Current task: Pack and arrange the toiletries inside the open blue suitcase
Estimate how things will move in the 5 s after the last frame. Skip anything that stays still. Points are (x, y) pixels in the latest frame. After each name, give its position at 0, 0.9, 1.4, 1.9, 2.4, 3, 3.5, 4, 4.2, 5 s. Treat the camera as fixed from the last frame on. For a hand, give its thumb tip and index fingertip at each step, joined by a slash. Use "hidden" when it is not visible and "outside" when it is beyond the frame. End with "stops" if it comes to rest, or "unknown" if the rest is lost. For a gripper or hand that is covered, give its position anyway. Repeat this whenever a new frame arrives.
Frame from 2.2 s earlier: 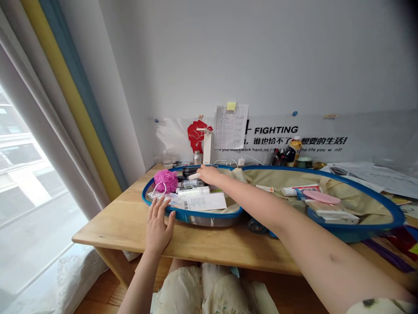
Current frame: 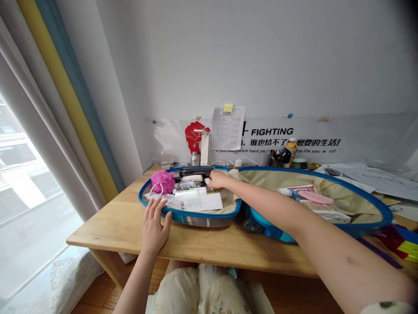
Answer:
small hair clip: hidden (270, 190) (267, 195) (265, 189) (218, 185) (216, 189) stops
toothpaste tube: (296, 190) (296, 190) (296, 190) (296, 190) (296, 190) (296, 190) (292, 192) (250, 166) (212, 177) (188, 186)
right hand: (206, 186)/(210, 184) (263, 192)/(264, 191) (260, 187)/(261, 184) (257, 183)/(258, 181) (220, 188)/(217, 188) (266, 183)/(266, 181) (273, 183)/(275, 182) (237, 162)/(232, 148) (200, 179)/(190, 167) (219, 161)/(219, 165)

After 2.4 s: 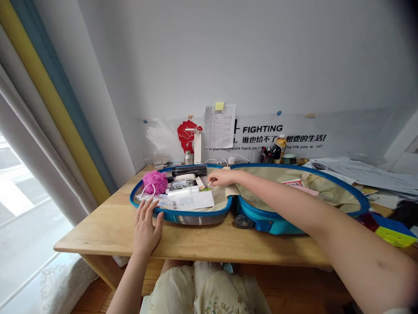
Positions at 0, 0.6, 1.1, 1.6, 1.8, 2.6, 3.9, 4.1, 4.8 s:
toothpaste tube: (292, 183) (292, 183) (278, 186) (237, 162) (201, 175) (179, 185) stops
pink hairbrush: (310, 191) (310, 191) (310, 191) (310, 191) (310, 191) hidden (238, 163) (184, 180) (161, 190)
right hand: (213, 186)/(209, 185) (257, 179)/(257, 177) (263, 178)/(266, 178) (228, 160)/(223, 146) (192, 178)/(182, 166) (211, 159)/(211, 163) (234, 172)/(231, 159) (182, 193)/(177, 175) (159, 190)/(158, 191)

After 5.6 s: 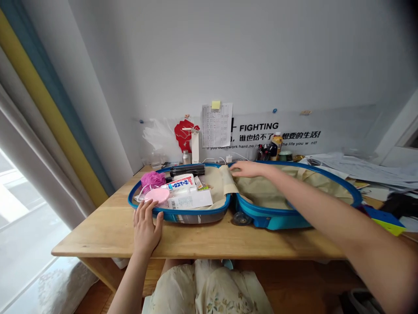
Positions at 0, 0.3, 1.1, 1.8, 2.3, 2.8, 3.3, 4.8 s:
clear box of cotton swabs: (302, 195) (303, 195) (212, 175) (210, 181) stops
white and blue box: (307, 203) (307, 203) (307, 203) (307, 203) (302, 202) (262, 170) (199, 180) (201, 180)
small blue bottle: (288, 188) (288, 188) (288, 188) (288, 188) (288, 188) (288, 188) (288, 188) (277, 181)
right hand: (231, 176)/(228, 172) (280, 192)/(280, 179) (218, 183)/(211, 170) (249, 168)/(251, 168) (288, 204)/(290, 192) (259, 176)/(254, 155) (202, 189)/(196, 175) (276, 185)/(277, 181)

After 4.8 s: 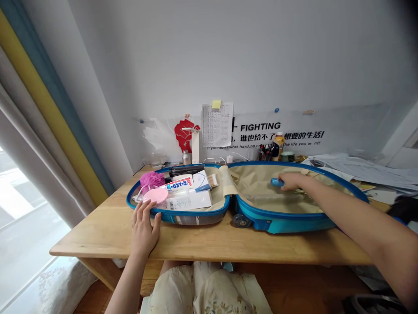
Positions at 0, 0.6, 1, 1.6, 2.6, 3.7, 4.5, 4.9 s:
open blue suitcase: (245, 196) (245, 196) (245, 196) (245, 196) (245, 196) (210, 199) (203, 196) (203, 196)
small blue bottle: (279, 182) (272, 173) (276, 158) (176, 170) (136, 182) stops
left hand: (157, 213)/(155, 202) (158, 213)/(156, 202) (158, 213)/(156, 201) (158, 213)/(156, 202) (161, 216)/(162, 205) (123, 219)/(124, 219) (124, 188)/(128, 190) (153, 195)/(149, 191)
right hand: (278, 187)/(279, 182) (277, 176)/(269, 171) (278, 158)/(276, 157) (183, 176)/(179, 166) (265, 189)/(261, 187) (235, 216)/(236, 216) (275, 202)/(264, 196) (276, 203)/(265, 198)

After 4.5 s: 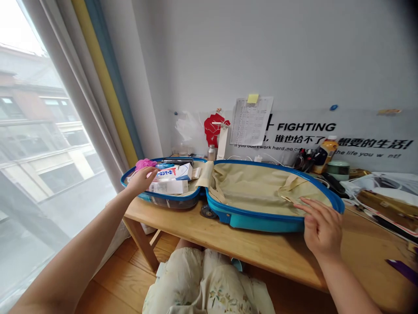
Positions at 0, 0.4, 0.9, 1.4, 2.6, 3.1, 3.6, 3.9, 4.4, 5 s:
long white carton: (168, 187) (168, 187) (175, 187) (186, 164) (257, 203) (263, 203) (261, 203) (264, 200) stops
long black case: (177, 161) (177, 161) (177, 161) (177, 161) (177, 161) (177, 161) (177, 161) (177, 161) (184, 160) (206, 141)
left hand: (157, 170)/(159, 172) (179, 180)/(176, 176) (172, 195)/(177, 182) (184, 168)/(184, 157) (238, 211)/(249, 195) (238, 212)/(245, 194) (241, 211)/(243, 190) (208, 157)/(209, 155) (183, 166)/(188, 160) (204, 150)/(206, 137)

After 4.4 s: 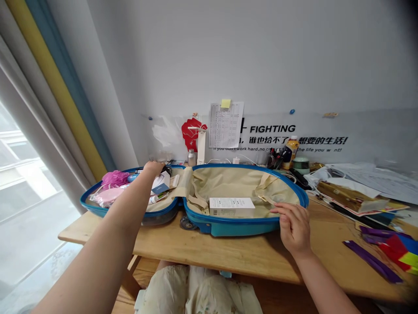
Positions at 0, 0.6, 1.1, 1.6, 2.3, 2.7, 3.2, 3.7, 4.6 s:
white and blue box: (161, 183) (161, 183) (161, 183) (161, 183) (161, 186) (161, 184) (261, 182) (275, 202) (272, 209)
long black case: (159, 169) (179, 148) (238, 206) (236, 214) (233, 213) (233, 213) (233, 213) hidden hidden
left hand: (160, 174)/(165, 167) (180, 156)/(181, 143) (243, 214)/(245, 199) (236, 214)/(244, 210) (171, 173)/(156, 172) (171, 175)/(157, 170) (258, 190)/(248, 171) (274, 212)/(267, 195) (267, 220)/(274, 205)
right hand: (282, 214)/(271, 212) (281, 214)/(271, 212) (282, 214)/(271, 212) (282, 214)/(271, 212) (282, 213)/(271, 212) (282, 214)/(271, 213) (282, 214)/(271, 212) (281, 225)/(275, 209) (281, 228)/(277, 209)

